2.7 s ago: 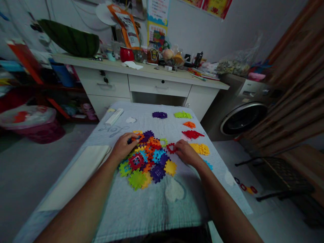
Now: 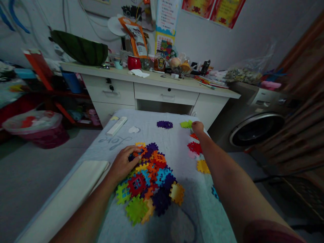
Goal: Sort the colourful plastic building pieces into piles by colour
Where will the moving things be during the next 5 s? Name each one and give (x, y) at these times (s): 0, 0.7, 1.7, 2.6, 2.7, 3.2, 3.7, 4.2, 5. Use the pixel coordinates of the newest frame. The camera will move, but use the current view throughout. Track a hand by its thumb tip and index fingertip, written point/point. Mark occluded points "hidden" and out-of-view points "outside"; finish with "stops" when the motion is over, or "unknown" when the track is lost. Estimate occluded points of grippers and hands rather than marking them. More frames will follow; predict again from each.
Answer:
orange square piece: (158, 158) (158, 158) (194, 148) (194, 135) hidden hidden hidden hidden hidden
red square piece: hidden hidden (160, 161) (160, 161) (160, 161) (160, 160) (181, 146) (202, 147) hidden
left hand: (140, 156)/(141, 152) (139, 155)/(140, 149) (141, 156)/(141, 151) (140, 156)/(141, 152) (139, 154)/(141, 151) (134, 158)/(138, 151) (136, 156)/(138, 150) (137, 156)/(139, 150) (140, 155)/(142, 150)
right hand: (194, 126)/(191, 125) (174, 150)/(172, 147) (198, 146)/(196, 144) (199, 136)/(195, 134) (191, 139)/(188, 137) (159, 168)/(159, 158) (180, 151)/(179, 145) (206, 150)/(201, 144) (157, 170)/(157, 157)

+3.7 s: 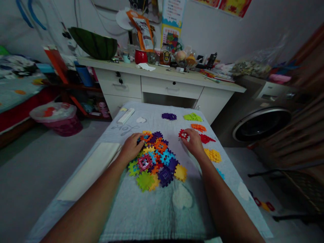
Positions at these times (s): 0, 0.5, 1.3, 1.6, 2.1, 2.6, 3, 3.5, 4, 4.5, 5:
red square piece: (184, 135) (204, 137) hidden hidden hidden hidden hidden hidden hidden hidden hidden
orange square piece: (160, 145) (160, 145) (160, 145) (162, 145) (175, 138) (174, 141) (174, 141) (194, 125) (201, 127) hidden hidden
left hand: (144, 141)/(145, 136) (145, 140)/(146, 136) (147, 139)/(149, 136) (149, 141)/(150, 136) (147, 139)/(146, 134) (150, 142)/(150, 137) stops
right hand: (182, 138)/(181, 133) (207, 139)/(203, 134) (162, 152)/(162, 142) (164, 149)/(163, 143) (178, 139)/(178, 138) (177, 146)/(175, 136) (178, 145)/(174, 134) (194, 129)/(194, 122) (204, 127)/(204, 124) (173, 138)/(170, 136) (174, 133)/(174, 135)

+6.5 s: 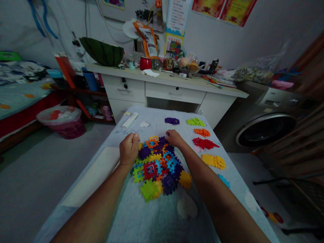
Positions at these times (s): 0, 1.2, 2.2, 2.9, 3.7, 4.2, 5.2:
purple square piece: (163, 141) (168, 132) (168, 129) (176, 122) (174, 121) hidden hidden
green square piece: hidden (163, 140) (165, 133) (156, 146) (155, 148) (153, 147) (152, 149)
left hand: (137, 135)/(139, 142) (143, 139)/(144, 140) (145, 139)/(145, 141) (153, 146)/(153, 148) (138, 136)/(138, 143) (135, 137)/(137, 137) (135, 139)/(136, 140)
right hand: (167, 137)/(165, 136) (170, 132)/(171, 130) (169, 131)/(169, 130) (176, 122)/(179, 122) (179, 126)/(178, 123) (158, 153)/(156, 145) (158, 156)/(159, 150)

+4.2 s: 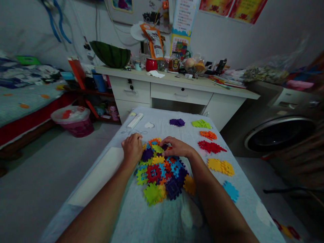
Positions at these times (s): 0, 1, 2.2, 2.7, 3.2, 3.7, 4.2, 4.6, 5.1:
green square piece: (158, 149) (156, 151) (171, 143) (177, 139) (187, 126) (198, 122) hidden hidden hidden
purple square piece: hidden hidden (175, 149) (175, 149) (175, 149) (175, 149) (175, 149) (172, 147) (176, 133)
left hand: (140, 138)/(142, 138) (140, 140)/(140, 142) (143, 142)/(145, 136) (158, 149)/(160, 144) (159, 149)/(158, 144) (159, 149)/(159, 143) (157, 149)/(157, 142) (156, 148)/(156, 141) (153, 147)/(155, 141)
right hand: (163, 155)/(161, 147) (162, 159)/(163, 153) (171, 138)/(172, 138) (179, 142)/(178, 135) (188, 130)/(188, 125) (200, 124)/(199, 122) (184, 132)/(182, 130) (173, 155)/(170, 148) (175, 138)/(178, 134)

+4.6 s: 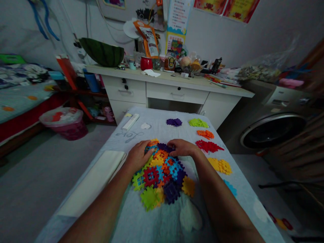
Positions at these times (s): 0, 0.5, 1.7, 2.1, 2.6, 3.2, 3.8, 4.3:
purple square piece: (170, 148) (173, 134) (173, 124) (173, 124) (173, 124) hidden hidden hidden
purple square piece: (163, 146) (163, 146) (163, 145) (162, 145) (171, 136) (179, 125) stops
left hand: (153, 149)/(152, 143) (150, 149)/(152, 143) (150, 150)/(151, 149) (151, 150)/(154, 143) (152, 150)/(155, 146) (151, 151)/(155, 146) (151, 151)/(155, 146) (151, 147)/(153, 144)
right hand: (171, 156)/(167, 149) (173, 138)/(175, 134) (165, 148)/(162, 145) (162, 153)/(161, 145) (173, 137)/(174, 136) (180, 130)/(182, 126) (179, 132)/(177, 126) (167, 139)/(162, 135)

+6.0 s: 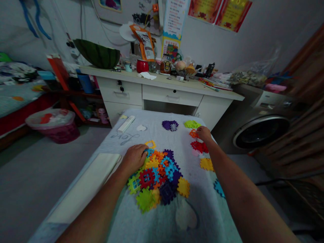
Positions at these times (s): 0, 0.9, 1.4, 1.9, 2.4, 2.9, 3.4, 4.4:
orange ring piece: (158, 156) (158, 156) (155, 156) (157, 151) (163, 147) (195, 132) (193, 134) hidden
right hand: (198, 133)/(197, 132) (161, 156)/(159, 156) (158, 155)/(157, 154) (160, 152)/(157, 149) (164, 146)/(160, 145) (198, 131)/(196, 130) (195, 132)/(193, 132) (159, 144)/(156, 142)

